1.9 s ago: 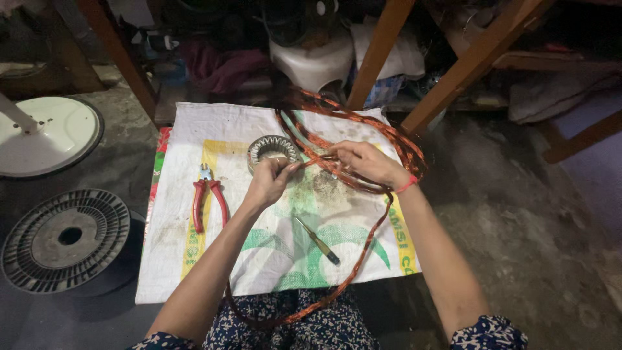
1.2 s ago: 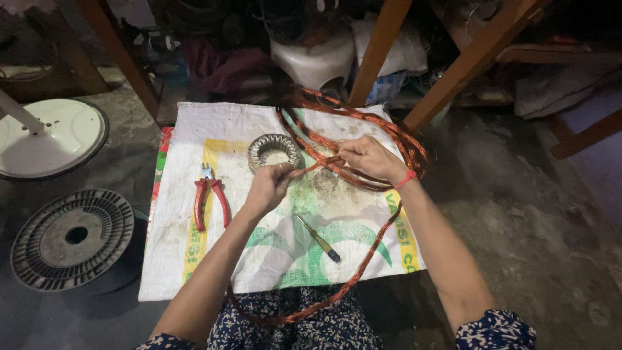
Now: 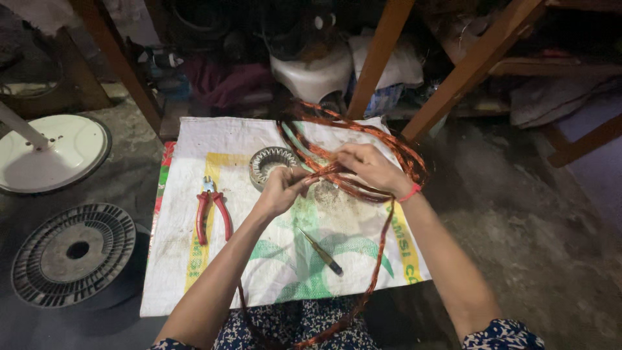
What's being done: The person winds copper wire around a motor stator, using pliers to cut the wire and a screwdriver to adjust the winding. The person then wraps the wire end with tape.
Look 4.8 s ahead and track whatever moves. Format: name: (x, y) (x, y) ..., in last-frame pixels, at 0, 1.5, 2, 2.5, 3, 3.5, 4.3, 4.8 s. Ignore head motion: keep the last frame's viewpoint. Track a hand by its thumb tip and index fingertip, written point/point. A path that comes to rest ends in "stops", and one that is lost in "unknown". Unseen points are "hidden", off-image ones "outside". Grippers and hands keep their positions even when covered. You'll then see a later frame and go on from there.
single copper wire coil: (325, 171) (317, 175) (308, 163) (321, 142) (305, 174) (297, 177) (296, 177) (300, 172)
left hand: (312, 180)/(316, 182) (303, 181)/(309, 175) (288, 171)/(293, 173) (280, 158)/(282, 174) (288, 206)/(287, 195) (281, 196)/(287, 193) (280, 195)/(288, 191) (283, 161)/(296, 169)
right hand: (337, 158)/(332, 161) (330, 175)/(332, 172) (351, 170)/(358, 130) (380, 141)/(381, 149) (322, 168)/(317, 161) (331, 165)/(328, 162) (331, 179)/(333, 180) (325, 171)/(321, 168)

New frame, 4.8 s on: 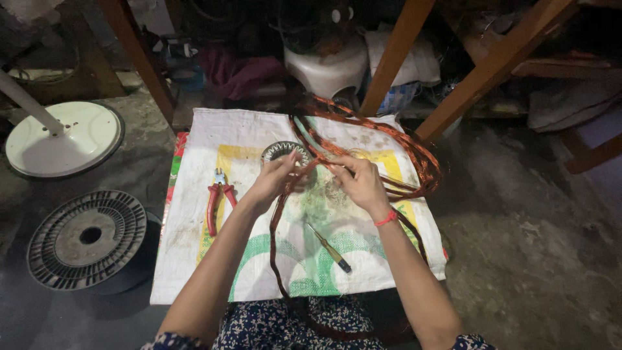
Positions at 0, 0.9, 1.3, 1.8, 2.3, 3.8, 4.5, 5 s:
single copper wire coil: (309, 167) (320, 169) (323, 165) (329, 172) (328, 165) (290, 149) (296, 128) (301, 136)
left hand: (293, 156)/(305, 164) (313, 151)/(318, 179) (315, 160)/(316, 180) (321, 172)/(329, 189) (315, 171)/(322, 186) (242, 143)/(246, 153) (278, 138)/(282, 144) (287, 144)/(291, 150)
right hand: (334, 168)/(330, 165) (342, 173)/(326, 160) (335, 168)/(331, 160) (340, 170)/(327, 158) (342, 160)/(343, 157) (350, 163)/(346, 161) (273, 209)/(296, 178) (286, 209)/(289, 206)

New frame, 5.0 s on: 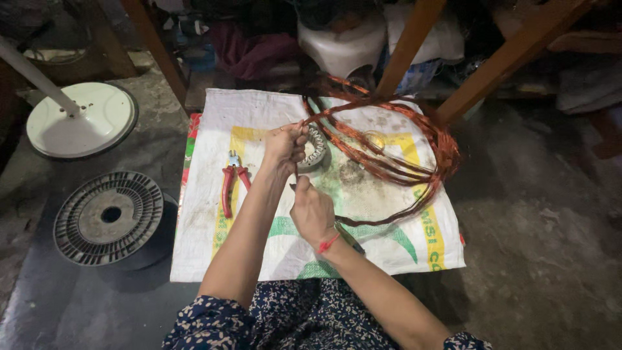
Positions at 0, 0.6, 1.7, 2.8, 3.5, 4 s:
single copper wire coil: (316, 117) (304, 175) (307, 172) (306, 176) (311, 108) (298, 175)
left hand: (301, 125)/(305, 131) (311, 120)/(315, 128) (290, 97)/(294, 104) (278, 111)/(283, 113) (298, 117)/(304, 123) (294, 114)/(298, 125)
right hand: (300, 190)/(303, 188) (308, 196)/(304, 198) (329, 204)/(327, 202) (340, 210)/(340, 201) (303, 161)/(298, 178) (304, 192)/(308, 196)

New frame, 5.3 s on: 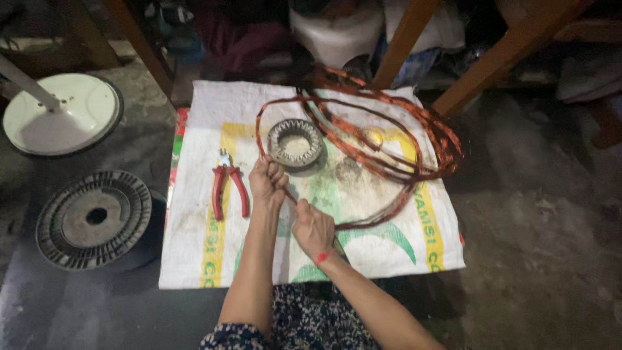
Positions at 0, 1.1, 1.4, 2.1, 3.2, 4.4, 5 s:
single copper wire coil: (291, 196) (292, 206) (300, 211) (286, 193) (288, 197) (304, 193) (294, 207)
yellow-green screwdriver with black cap: hidden (382, 247) (347, 174) (300, 141) stops
left hand: (264, 154)/(268, 159) (253, 161)/(261, 163) (261, 165)/(269, 163) (267, 164)/(275, 163) (267, 164)/(275, 167) (281, 171)/(294, 168) (255, 154)/(267, 161)
right hand: (301, 210)/(301, 212) (397, 260)/(397, 250) (354, 177)/(356, 166) (289, 201)/(295, 194) (292, 208)/(295, 201) (312, 205)/(317, 211) (309, 222)/(316, 213)

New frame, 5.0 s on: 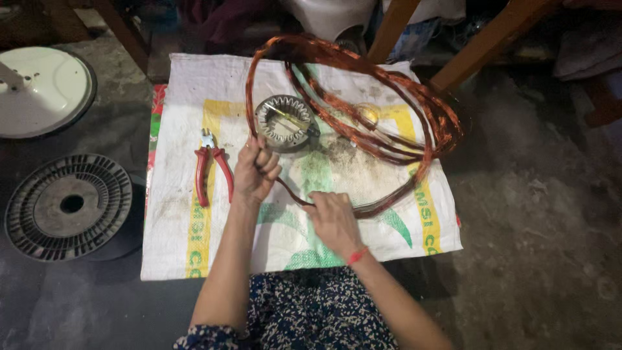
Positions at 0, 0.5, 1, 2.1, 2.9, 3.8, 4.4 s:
single copper wire coil: (290, 192) (293, 188) (302, 195) (312, 195) (302, 194) stops
left hand: (247, 137)/(259, 144) (259, 131)/(277, 122) (268, 157)/(280, 162) (280, 155)/(293, 155) (269, 126)/(287, 120) (277, 153)/(288, 159) (269, 106)/(281, 110)
right hand: (305, 208)/(312, 199) (312, 208)/(319, 211) (308, 201)/(313, 208) (312, 199)/(315, 200) (307, 223)/(318, 205) (307, 202)/(310, 203) (323, 229)/(318, 223)

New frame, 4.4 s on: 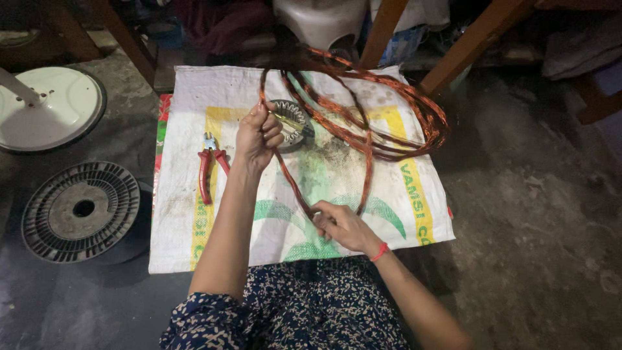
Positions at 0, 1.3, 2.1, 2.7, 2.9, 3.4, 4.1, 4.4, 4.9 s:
single copper wire coil: (293, 185) (294, 178) (300, 193) (290, 197) (291, 205) (289, 203) (290, 217) (306, 243) (308, 238)
left hand: (261, 103)/(272, 107) (273, 150)/(294, 146) (265, 145)/(273, 154) (257, 145)/(285, 141) (258, 172)/(282, 173) (261, 163)/(271, 171) (245, 172)/(260, 183) (278, 210)/(281, 218) (263, 135)/(250, 131)
right hand: (314, 218)/(309, 214) (301, 188)/(298, 203) (307, 206)/(308, 208) (298, 216)/(305, 216) (294, 214)/(297, 213) (290, 209)/(296, 210) (304, 225)/(314, 225) (353, 203)/(365, 191) (377, 174)/(383, 172)

